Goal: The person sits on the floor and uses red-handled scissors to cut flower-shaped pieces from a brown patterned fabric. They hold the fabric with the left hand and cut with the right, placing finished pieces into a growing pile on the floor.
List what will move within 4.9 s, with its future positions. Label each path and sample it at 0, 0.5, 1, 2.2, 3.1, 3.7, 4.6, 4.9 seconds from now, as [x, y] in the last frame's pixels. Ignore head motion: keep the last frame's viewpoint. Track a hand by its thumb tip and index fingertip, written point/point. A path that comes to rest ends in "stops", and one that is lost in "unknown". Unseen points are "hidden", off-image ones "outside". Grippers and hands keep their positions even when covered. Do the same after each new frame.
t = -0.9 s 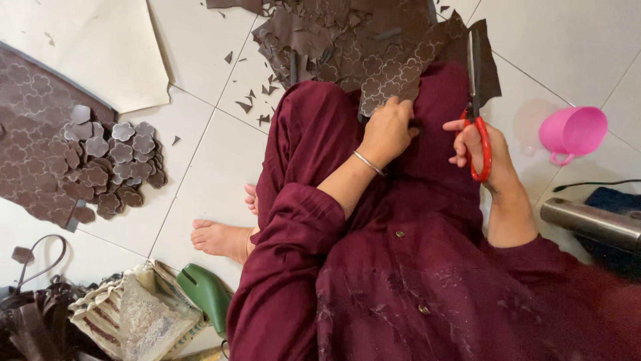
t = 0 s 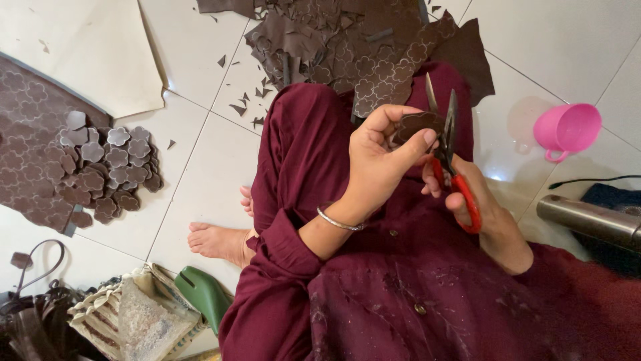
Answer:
red-handled scissors: [448, 160] [448, 162] [447, 160] [454, 162] [455, 164] [452, 166] [457, 171] [461, 173]
left hand: [428, 132]/[423, 117] [424, 134]/[419, 113] [424, 135]/[417, 114] [426, 137]/[424, 131] [423, 140]/[424, 129] [423, 136]/[420, 134] [425, 145]/[416, 149] [425, 145]/[414, 151]
right hand: [458, 202]/[417, 161] [470, 207]/[422, 177] [465, 204]/[427, 186] [481, 207]/[415, 174] [482, 208]/[421, 165] [486, 210]/[422, 184] [494, 210]/[447, 198] [496, 210]/[456, 201]

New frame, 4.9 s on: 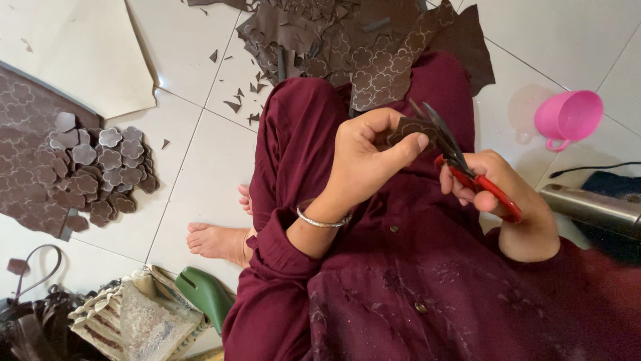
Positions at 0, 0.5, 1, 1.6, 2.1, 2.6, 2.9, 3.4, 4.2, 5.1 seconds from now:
small brown flower-outlined fabric piece: [413, 132] [417, 130] [413, 128] [411, 125] [414, 121] [416, 128] [418, 124] [418, 127] [412, 124] [407, 116]
left hand: [422, 138]/[411, 144] [426, 137]/[419, 140] [424, 134]/[415, 140] [423, 131]/[413, 137] [426, 127]/[420, 128] [428, 135]/[419, 136] [430, 130]/[421, 132] [429, 133]/[420, 134] [424, 128]/[417, 126] [419, 122]/[412, 117]
right hand: [495, 203]/[455, 193] [496, 207]/[445, 186] [499, 204]/[444, 190] [490, 196]/[446, 192] [482, 195]/[433, 180] [488, 197]/[451, 185] [494, 196]/[435, 180] [500, 196]/[447, 185] [484, 199]/[444, 178] [489, 197]/[451, 178]

